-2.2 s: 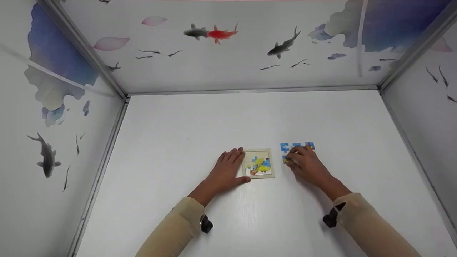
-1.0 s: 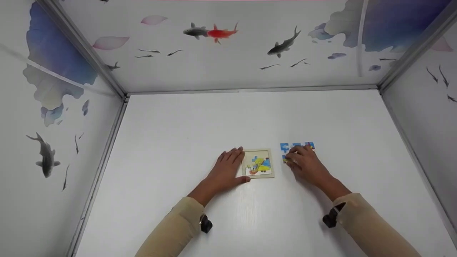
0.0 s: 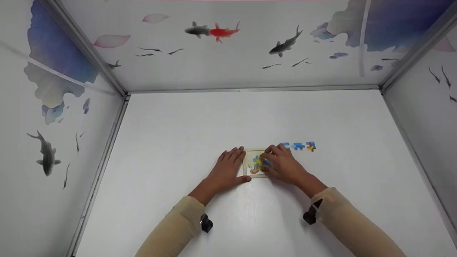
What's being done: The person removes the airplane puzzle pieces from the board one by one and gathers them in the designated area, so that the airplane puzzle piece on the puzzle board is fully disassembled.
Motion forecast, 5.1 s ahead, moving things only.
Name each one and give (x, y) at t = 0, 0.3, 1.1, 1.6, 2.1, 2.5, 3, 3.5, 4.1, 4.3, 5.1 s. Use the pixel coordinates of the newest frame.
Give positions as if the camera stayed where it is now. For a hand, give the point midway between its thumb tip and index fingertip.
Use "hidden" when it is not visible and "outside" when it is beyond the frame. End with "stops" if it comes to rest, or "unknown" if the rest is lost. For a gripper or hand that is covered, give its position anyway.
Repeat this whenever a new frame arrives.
yellow and blue cross-shaped puzzle piece: (257, 162) (257, 162) (259, 162) (258, 162) (258, 163) (258, 163) (257, 162) (257, 162) (262, 160) (267, 160) (298, 160)
right hand: (264, 163) (259, 164) (257, 163) (256, 163) (256, 163) (256, 163) (257, 163) (258, 163) (264, 161) (270, 161) (300, 162)

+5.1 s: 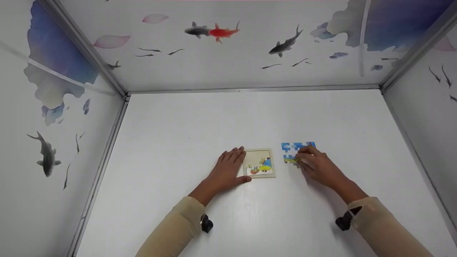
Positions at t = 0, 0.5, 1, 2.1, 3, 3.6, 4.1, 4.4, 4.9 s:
right hand: (300, 163) (302, 162) (302, 163) (303, 164) (280, 160) (266, 165) stops

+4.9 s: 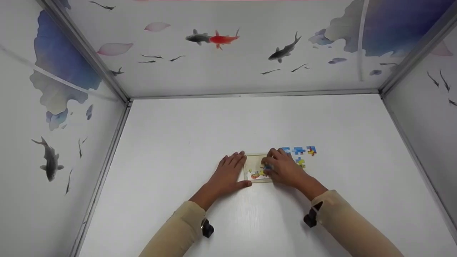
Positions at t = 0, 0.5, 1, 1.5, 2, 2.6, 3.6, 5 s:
blue puzzle piece with yellow tab: (267, 167) (267, 167) (267, 167) (273, 166) (290, 165) (310, 164) stops
right hand: (265, 168) (266, 168) (266, 168) (275, 166) (292, 165) (311, 166) stops

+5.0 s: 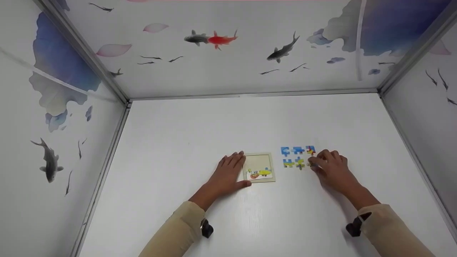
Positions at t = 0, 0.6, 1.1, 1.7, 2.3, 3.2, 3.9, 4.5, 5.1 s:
right hand: (313, 165) (306, 163) (287, 163) (261, 170) (252, 174) stops

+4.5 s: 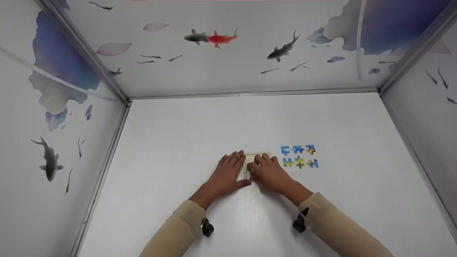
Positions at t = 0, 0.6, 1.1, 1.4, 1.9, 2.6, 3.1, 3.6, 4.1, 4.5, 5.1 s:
white puzzle corner piece: (250, 173) (250, 172) (250, 173) (250, 174) (254, 173) (275, 174) (287, 177) (289, 177) (289, 176) (289, 176) hidden
right hand: (252, 174) (252, 174) (251, 175) (251, 175) (258, 175) (278, 177) (289, 180) (290, 180) (291, 180) (291, 181) (287, 179)

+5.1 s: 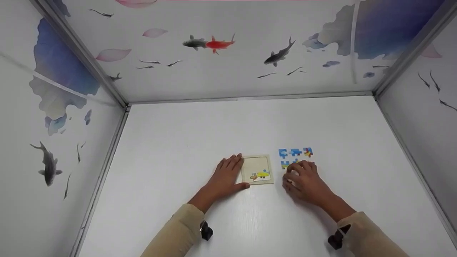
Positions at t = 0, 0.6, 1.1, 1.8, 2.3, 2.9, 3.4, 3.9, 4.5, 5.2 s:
right hand: (285, 181) (263, 175) (256, 176) (257, 177) stops

